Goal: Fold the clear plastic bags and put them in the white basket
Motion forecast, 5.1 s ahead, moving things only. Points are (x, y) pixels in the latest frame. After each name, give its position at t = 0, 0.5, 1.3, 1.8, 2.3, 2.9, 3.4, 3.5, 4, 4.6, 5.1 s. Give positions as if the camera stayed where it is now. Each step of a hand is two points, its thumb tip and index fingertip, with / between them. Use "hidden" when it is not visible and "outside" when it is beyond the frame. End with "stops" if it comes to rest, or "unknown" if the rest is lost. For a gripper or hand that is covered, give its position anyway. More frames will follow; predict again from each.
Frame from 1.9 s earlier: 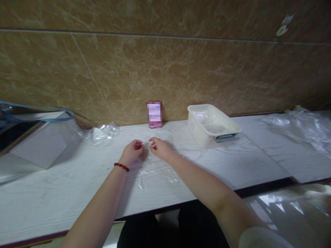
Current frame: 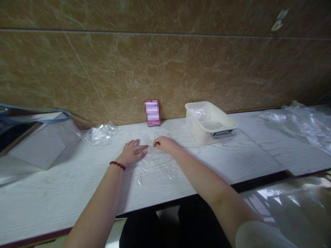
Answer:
clear plastic bag: (157, 163) (157, 163) (158, 161) (159, 160) (161, 158) (167, 159) (169, 161) (169, 161) (169, 159) (165, 159) (164, 159)
right hand: (157, 144)/(153, 147) (159, 144)/(154, 145) (158, 145)/(157, 144) (170, 135)/(168, 133) (187, 149)/(188, 146) (185, 147)/(186, 144) (183, 147)/(182, 145) (182, 148)/(181, 145) (176, 154)/(178, 143) (173, 156)/(171, 152) (170, 160)/(170, 150)

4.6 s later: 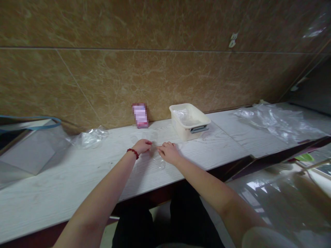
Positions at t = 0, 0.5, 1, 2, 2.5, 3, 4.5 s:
clear plastic bag: (152, 156) (151, 155) (151, 156) (151, 155) (150, 156) (150, 157) (143, 165)
right hand: (159, 151)/(157, 149) (156, 154)/(157, 147) (161, 157)/(158, 153) (159, 154)/(159, 146) (159, 157)/(159, 146) (163, 162)/(160, 154) (158, 166)/(153, 165)

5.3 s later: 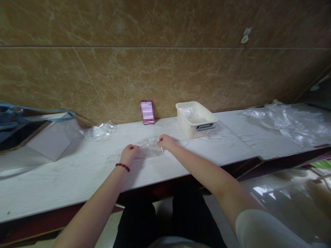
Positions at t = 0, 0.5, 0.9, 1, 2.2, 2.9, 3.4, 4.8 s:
clear plastic bag: (148, 148) (149, 147) (148, 148) (148, 148) (150, 148) (149, 149) (152, 150) (156, 155)
left hand: (138, 147)/(137, 150) (142, 146)/(142, 143) (137, 150)/(138, 143) (137, 150)/(138, 143) (149, 152)/(149, 144) (139, 151)/(135, 144) (155, 160)/(152, 149) (147, 154)/(150, 149)
right hand: (159, 143)/(159, 142) (159, 146)/(156, 134) (158, 149)/(155, 142) (158, 149)/(156, 141) (152, 141)/(152, 136) (161, 140)/(165, 134) (164, 156)/(162, 155) (165, 150)/(163, 148)

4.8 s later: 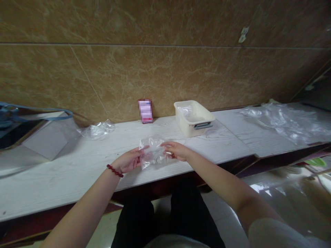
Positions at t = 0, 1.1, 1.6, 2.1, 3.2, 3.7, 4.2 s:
clear plastic bag: (154, 153) (191, 113) (192, 111) (193, 113) (192, 116) stops
left hand: (145, 153)/(149, 147) (184, 120)/(184, 111) (188, 119)/(190, 117) (191, 122)/(191, 118) (140, 125)/(140, 124) (104, 133)/(98, 132) (88, 124)/(85, 127)
right hand: (163, 148)/(161, 146) (198, 118)/(195, 109) unknown

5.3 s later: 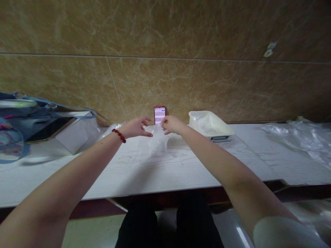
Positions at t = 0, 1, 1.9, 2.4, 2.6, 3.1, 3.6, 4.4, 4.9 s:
clear plastic bag: (157, 140) (165, 133) (163, 151) (161, 151) (161, 151) (162, 151) (163, 150) (165, 151) (167, 150)
left hand: (152, 136)/(151, 122) (159, 137)/(160, 137) (146, 138)/(140, 134) (155, 137)/(151, 133) (156, 139)/(152, 134) (153, 144)/(152, 142) (152, 145)/(152, 145) (155, 144)/(156, 141) (156, 145)/(156, 140)
right hand: (161, 125)/(161, 126) (170, 138)/(170, 139) (162, 148)/(161, 147) (157, 143)/(155, 136) (158, 139)/(156, 138) (160, 140)/(156, 137) (160, 141)/(158, 139) (161, 142)/(161, 139) (181, 138)/(183, 136)

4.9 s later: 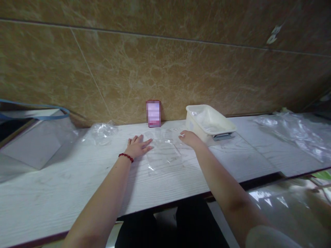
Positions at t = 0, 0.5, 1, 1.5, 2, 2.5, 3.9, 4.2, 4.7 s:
left hand: (151, 147)/(150, 140) (156, 147)/(157, 139) (162, 151)/(162, 141) (161, 140)/(162, 139) (171, 144)/(173, 143) (167, 148)/(169, 147) (155, 162)/(154, 160) (150, 150)/(145, 142) (149, 147)/(149, 145)
right hand: (180, 137)/(181, 134) (183, 142)/(184, 143) (177, 145)/(181, 139) (180, 145)/(181, 145) (177, 148)/(178, 143) (176, 152)/(176, 148) (180, 164)/(176, 157) (170, 148)/(165, 145) (154, 147)/(157, 140)

